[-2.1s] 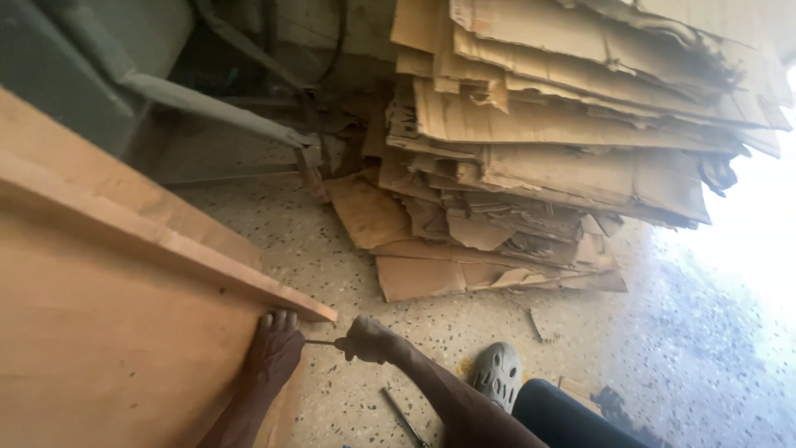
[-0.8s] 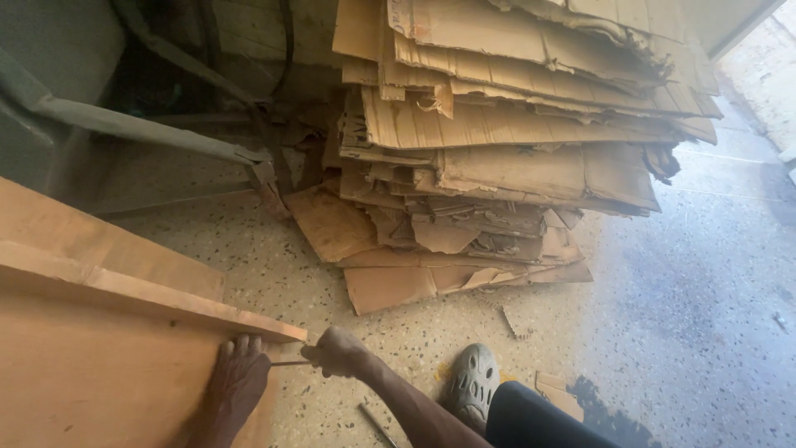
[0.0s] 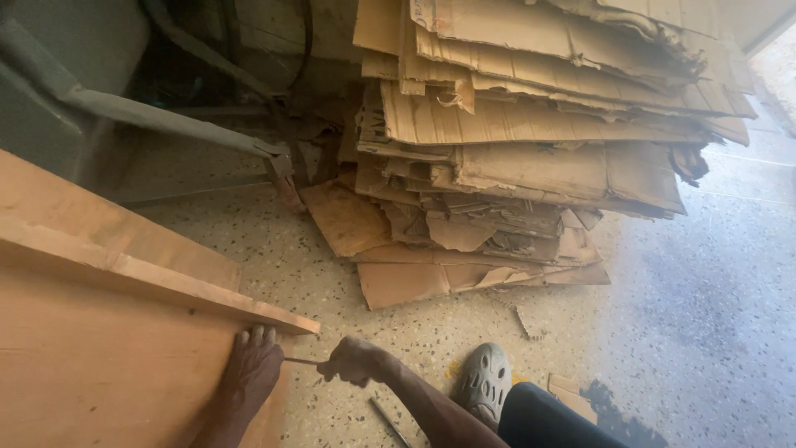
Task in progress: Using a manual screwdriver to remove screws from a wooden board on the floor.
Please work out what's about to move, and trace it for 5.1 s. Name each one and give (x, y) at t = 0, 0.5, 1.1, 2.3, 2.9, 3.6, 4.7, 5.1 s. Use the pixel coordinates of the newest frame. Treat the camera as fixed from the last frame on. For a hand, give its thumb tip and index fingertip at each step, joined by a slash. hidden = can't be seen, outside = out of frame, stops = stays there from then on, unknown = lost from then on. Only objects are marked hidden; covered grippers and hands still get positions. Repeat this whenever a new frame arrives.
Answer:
long screwdriver with dark handle: (316, 363) (321, 361) (314, 361) (303, 372) outside (264, 444) (212, 435) (199, 439)
dark rubber stopper with screw: hidden hidden hidden hidden (78, 442) (23, 392) (65, 382) (25, 402)
left hand: (269, 352)/(272, 359) (270, 353)/(274, 358) (267, 353)/(272, 362) (262, 364)/(261, 368) (116, 438)/(120, 397) (13, 410)/(33, 324) (52, 356)/(97, 342) (9, 367)/(51, 409)
right hand: (320, 369)/(329, 383) (325, 365)/(349, 375) (335, 361)/(341, 369) (304, 379)/(316, 371) outside outside/(261, 437) outside outside/(209, 440)

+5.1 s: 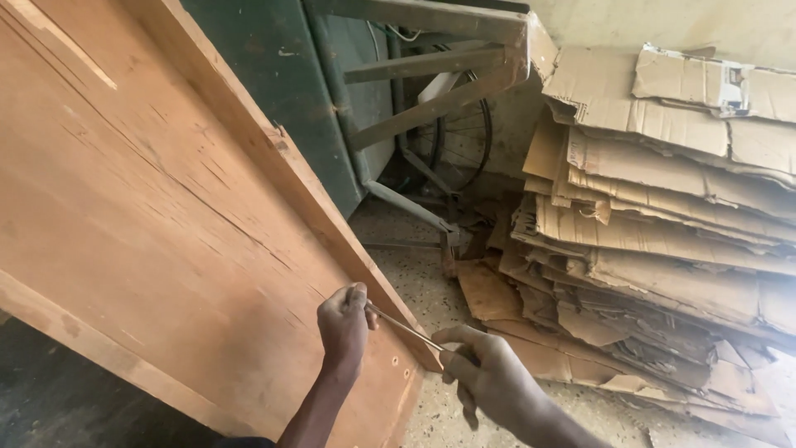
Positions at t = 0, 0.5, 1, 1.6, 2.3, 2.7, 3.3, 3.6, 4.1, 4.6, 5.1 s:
long screwdriver with dark handle: (429, 342) (440, 334) (435, 336) (464, 343) (465, 339) (466, 342) (470, 336) (462, 343) (454, 358) (474, 338) (440, 367)
left hand: (360, 286)/(370, 309) (356, 285)/(368, 303) (362, 289)/(367, 308) (380, 297)/(389, 314) (381, 299)/(389, 323) (381, 300)/(385, 327) (382, 300)/(393, 317) (381, 299)/(390, 318) (385, 308)/(395, 309) (390, 302)/(400, 304) (384, 301)/(390, 331)
right hand: (441, 357)/(430, 347) (462, 351)/(448, 338) (442, 358)/(443, 336) (475, 352)/(481, 345) (480, 349)/(485, 349) (478, 351)/(486, 357) (481, 350)/(486, 332) (488, 348)/(497, 382) (463, 374)/(457, 362) (499, 342)/(499, 365) (457, 385)/(451, 383)

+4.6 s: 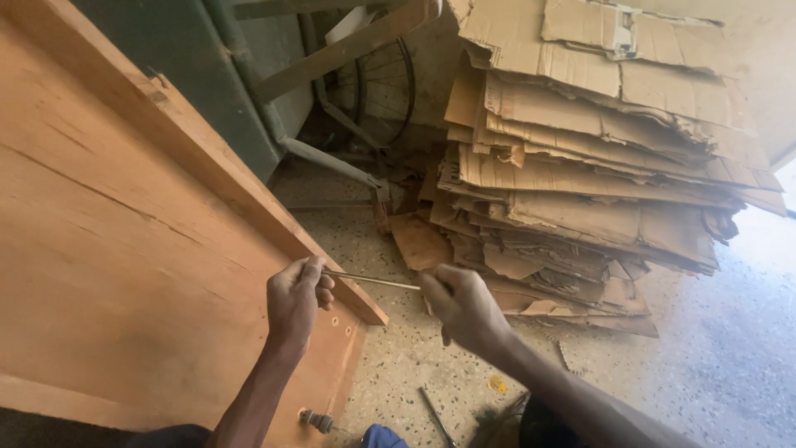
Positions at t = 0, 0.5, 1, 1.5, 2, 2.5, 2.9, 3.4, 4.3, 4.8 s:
long screwdriver with dark handle: (403, 286) (368, 319) (368, 327) (390, 315) (382, 311) (385, 308) (378, 314) (388, 304) (388, 317) (393, 315)
left hand: (316, 262)/(328, 263) (309, 262)/(319, 291) (299, 257)/(317, 283) (299, 255)/(316, 279) (297, 254)/(316, 276) (299, 255)/(316, 278) (299, 257)/(315, 279) (299, 258)/(306, 286) (305, 265)/(320, 275) (308, 264)/(321, 275)
right hand: (426, 287)/(428, 307) (386, 332)/(381, 332) (381, 346)/(378, 342) (385, 336)/(387, 305) (398, 318)/(387, 312) (402, 309)/(385, 314) (400, 320)/(382, 320) (406, 315)/(402, 321) (410, 321)/(398, 321) (420, 319)/(410, 339)

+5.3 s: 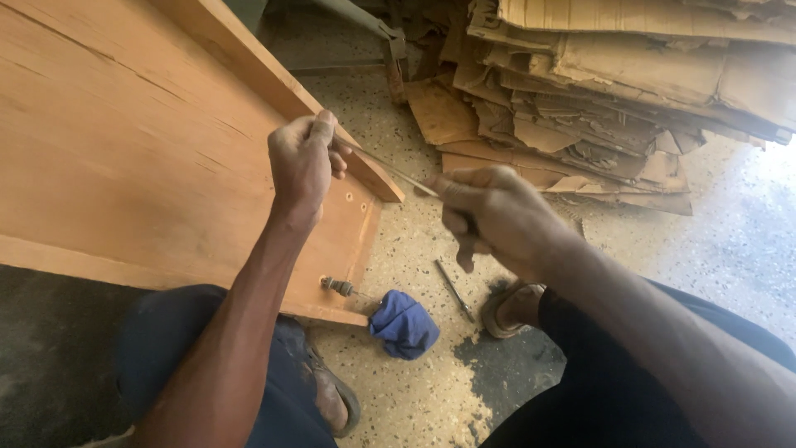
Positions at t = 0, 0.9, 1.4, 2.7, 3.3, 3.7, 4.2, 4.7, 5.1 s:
long screwdriver with dark handle: (419, 187) (405, 186) (405, 176) (436, 133) (429, 149) (447, 131) (445, 130) (444, 139) (442, 140)
left hand: (325, 117)/(343, 132) (323, 118)/(343, 136) (317, 112)/(331, 119) (363, 129)/(367, 124) (419, 172)/(407, 160) (416, 230)/(412, 188) (357, 285)/(359, 287) (369, 292)/(371, 292) (378, 288)/(375, 292)
right hand: (444, 189)/(425, 191) (424, 203)/(412, 204) (426, 189)/(412, 181) (421, 162)/(428, 193) (402, 167)/(419, 195) (425, 162)/(434, 166) (418, 173)/(428, 165) (419, 176)/(427, 172) (418, 179)/(426, 175)

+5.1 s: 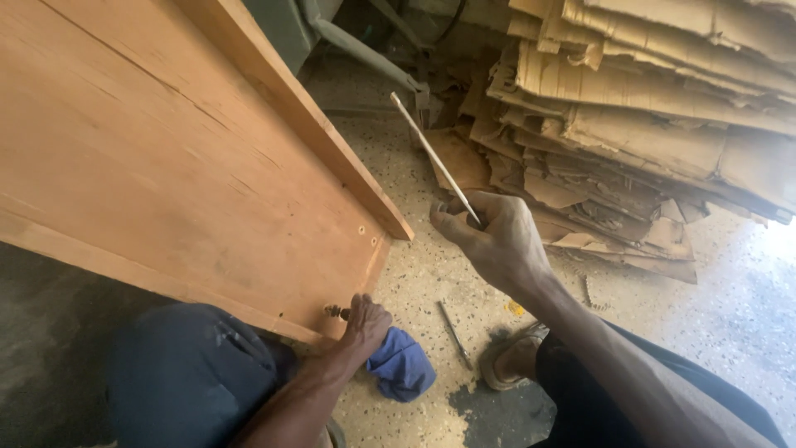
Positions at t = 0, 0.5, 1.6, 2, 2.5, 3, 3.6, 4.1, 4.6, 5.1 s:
long screwdriver with dark handle: (456, 190) (461, 194) (409, 229) (419, 227) (406, 228) (408, 227) (404, 221) (405, 210) (400, 207) (387, 238)
grey rubber bushing: (350, 315) hidden (267, 142) (288, 142) (313, 152) (326, 158) (339, 162) (333, 133) (327, 124) (309, 194)
left hand: (378, 324)/(375, 327) (378, 328)/(378, 325) (296, 143)/(309, 130) (316, 143)/(323, 126) (344, 154)/(339, 132) (347, 158)/(344, 143) (352, 157)/(344, 141) (361, 163)/(362, 154) (380, 184)/(395, 183) (317, 148)/(327, 164)
right hand: (431, 223)/(439, 220) (436, 218)/(440, 221) (399, 250)/(414, 266) (405, 245)/(430, 269) (394, 247)/(426, 277) (386, 238)/(406, 264) (407, 233)/(394, 251) (373, 224)/(386, 235) (368, 219)/(388, 206) (389, 253)/(395, 275)

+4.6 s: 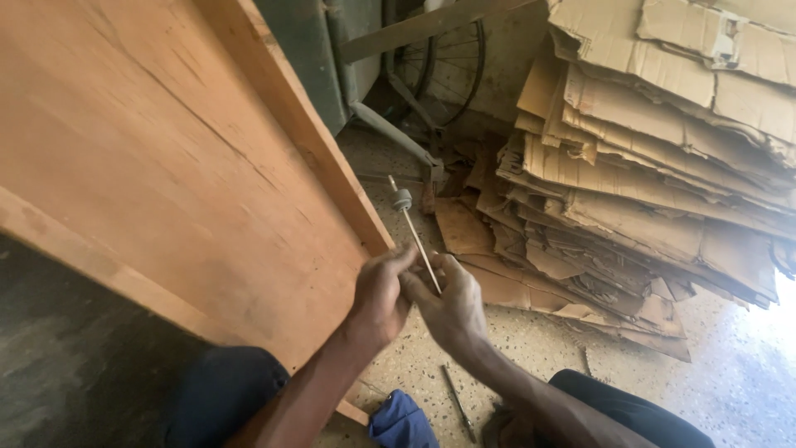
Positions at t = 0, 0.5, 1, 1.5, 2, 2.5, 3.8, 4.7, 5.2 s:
long screwdriver with dark handle: (429, 268) (417, 295) (411, 301) (403, 303) (397, 305) (400, 302) (388, 300) (400, 301) (437, 284)
dark rubber stopper with screw: hidden (365, 253) (356, 249) (345, 233) (336, 233) (341, 231) (333, 245) (331, 244) (362, 241)
grey rubber bushing: (402, 199) (375, 250) (360, 257) (353, 251) (344, 246) (352, 237) (339, 252) (337, 250) (370, 245)
left hand: (411, 245)/(422, 246) (358, 210)/(366, 225) (352, 208)/(369, 214) (336, 202)/(363, 200) (337, 217)/(337, 209) (345, 199)/(351, 210) (315, 199)/(326, 227) (317, 199)/(323, 223) (366, 212)/(369, 225)
right hand: (400, 277)/(416, 266) (419, 309)/(423, 331) (418, 313)/(409, 321) (412, 310)/(405, 329) (407, 318)/(402, 342) (411, 319)/(398, 322) (411, 321)/(390, 307) (419, 313)/(403, 310) (461, 270)/(433, 281)

